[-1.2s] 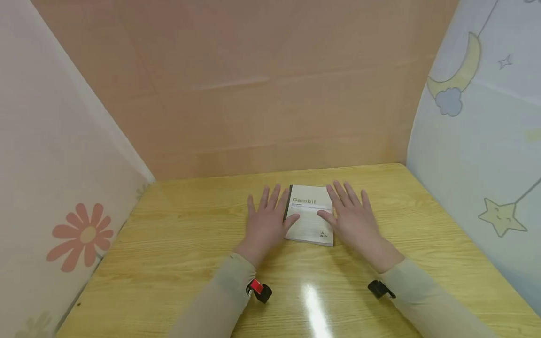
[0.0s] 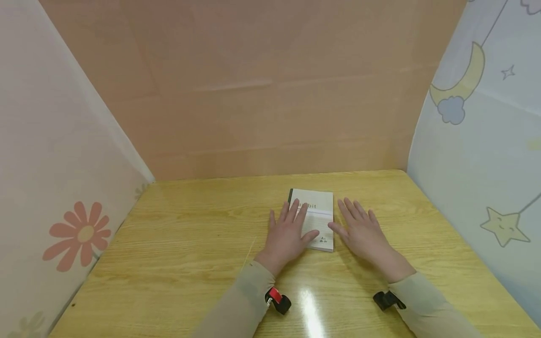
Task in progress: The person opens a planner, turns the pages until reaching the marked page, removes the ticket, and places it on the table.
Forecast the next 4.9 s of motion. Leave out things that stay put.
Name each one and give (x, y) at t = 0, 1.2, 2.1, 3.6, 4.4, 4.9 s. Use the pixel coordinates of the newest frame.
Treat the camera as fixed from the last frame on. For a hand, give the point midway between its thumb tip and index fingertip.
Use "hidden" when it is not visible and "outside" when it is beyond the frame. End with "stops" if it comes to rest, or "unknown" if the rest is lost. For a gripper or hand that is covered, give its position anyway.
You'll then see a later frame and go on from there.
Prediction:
white planner notebook: (310, 220) (308, 219) (306, 217) (304, 215) (288, 213) (280, 214)
right hand: (340, 214) (334, 229) (331, 231) (326, 230) stops

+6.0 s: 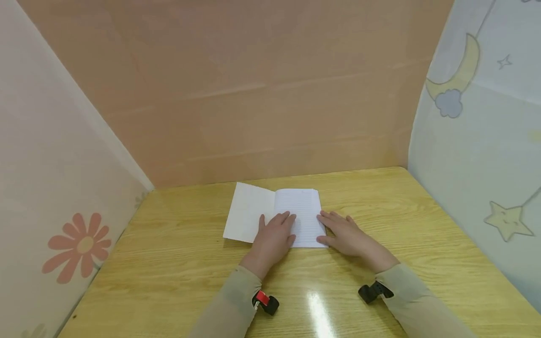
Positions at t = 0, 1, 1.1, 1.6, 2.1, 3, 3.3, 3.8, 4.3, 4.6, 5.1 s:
left hand: (299, 231) (293, 219) (289, 219) (276, 220) (267, 234) (305, 229) (304, 228) (295, 220) (284, 217) (275, 220) (266, 215)

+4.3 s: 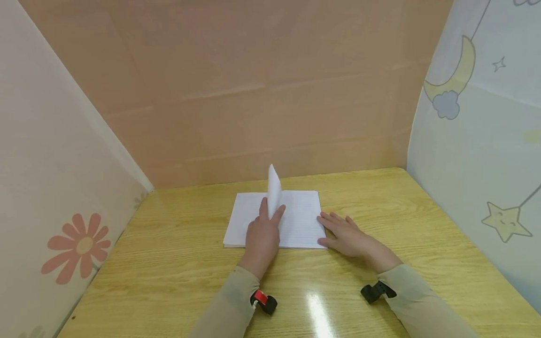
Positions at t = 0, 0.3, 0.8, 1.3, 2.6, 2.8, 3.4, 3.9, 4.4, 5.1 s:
left hand: (283, 217) (274, 220) (265, 216) (282, 223) (301, 231) (301, 231) (295, 219) (283, 217) (269, 214) (285, 224)

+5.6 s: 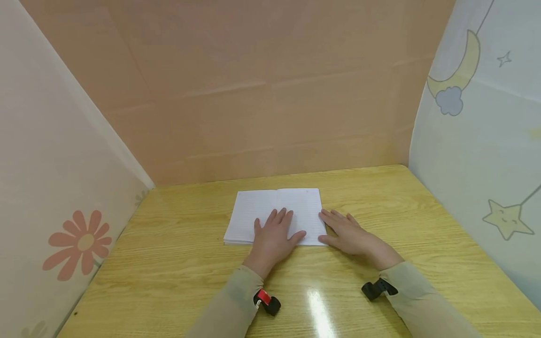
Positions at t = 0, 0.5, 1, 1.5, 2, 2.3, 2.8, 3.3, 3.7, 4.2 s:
left hand: (302, 224) (301, 226) (296, 218) (290, 219) (278, 214) (263, 216) (268, 226) (278, 224) (280, 227) unknown
right hand: (324, 227) (324, 227) (324, 228) (323, 228) (325, 227) (324, 227) (324, 227) (327, 222) (319, 216) (319, 218)

